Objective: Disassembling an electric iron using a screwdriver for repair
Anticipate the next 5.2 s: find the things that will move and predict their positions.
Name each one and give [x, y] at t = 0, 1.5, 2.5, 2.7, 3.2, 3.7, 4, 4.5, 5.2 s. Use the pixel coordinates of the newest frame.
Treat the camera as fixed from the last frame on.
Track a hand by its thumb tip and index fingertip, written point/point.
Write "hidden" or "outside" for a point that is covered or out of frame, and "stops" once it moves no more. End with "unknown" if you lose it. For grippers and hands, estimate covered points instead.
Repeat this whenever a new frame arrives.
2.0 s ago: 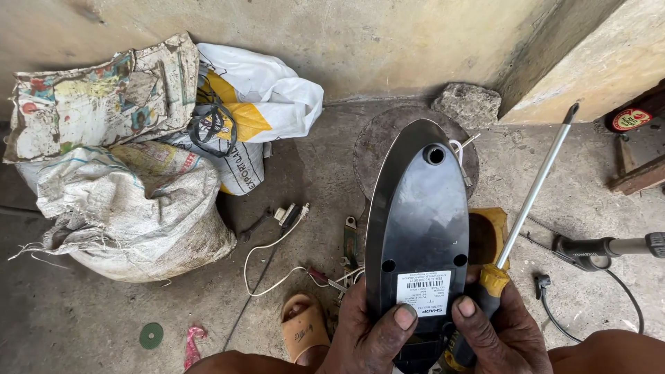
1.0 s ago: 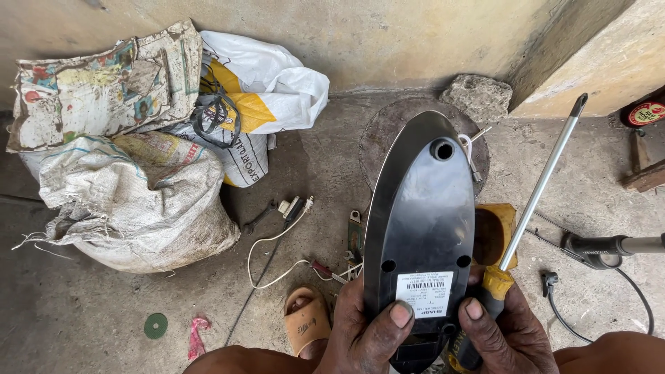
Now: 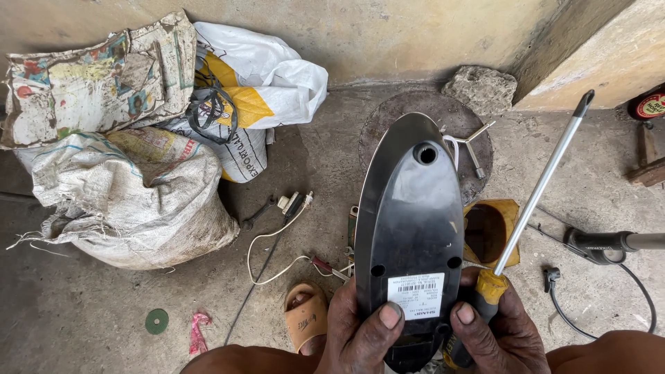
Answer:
black electric iron body with white label: [410, 244] [346, 174] [469, 295] [465, 288] [464, 271] [457, 267] stops
yellow and black screwdriver: [509, 249] [552, 327] outside outside outside outside outside outside outside
left hand: [393, 306]/[405, 271] [339, 193]/[355, 185] [460, 296]/[478, 292] [459, 285]/[472, 290] [457, 266]/[473, 267] [449, 267]/[461, 256] [447, 266]/[458, 256] [447, 269]/[458, 252] [446, 265]/[456, 249]
right hand: [458, 310]/[460, 281] outside/[626, 355] outside outside outside outside outside outside outside

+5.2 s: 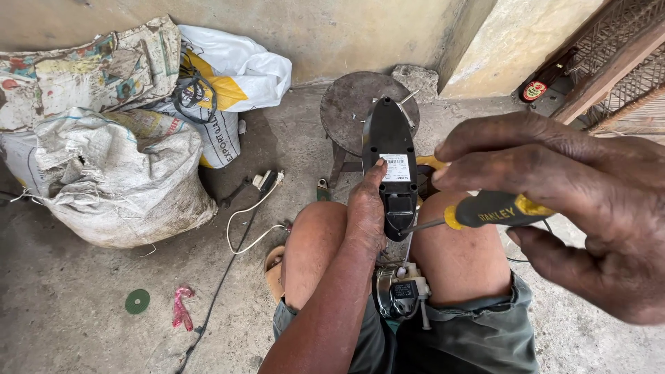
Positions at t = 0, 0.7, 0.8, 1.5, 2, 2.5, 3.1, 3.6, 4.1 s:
yellow and black screwdriver: [465, 214] [473, 211] [476, 195] [476, 196] [465, 194] [473, 185] [484, 193] [483, 203] [483, 205]
left hand: [384, 164]/[392, 162] [360, 164]/[390, 170] stops
right hand: [504, 230]/[441, 169] [487, 219]/[449, 153] [464, 204]/[458, 126] [468, 190]/[473, 110] [496, 201]/[452, 146] [462, 196]/[461, 128] [496, 181]/[495, 154] [492, 194]/[495, 175] [490, 196]/[494, 180]

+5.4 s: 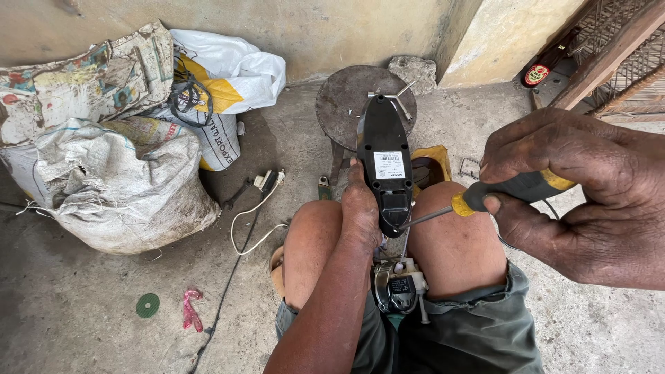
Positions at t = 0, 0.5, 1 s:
right hand: [482, 192]/[486, 178] [480, 196]/[484, 184] [470, 207]/[472, 167]

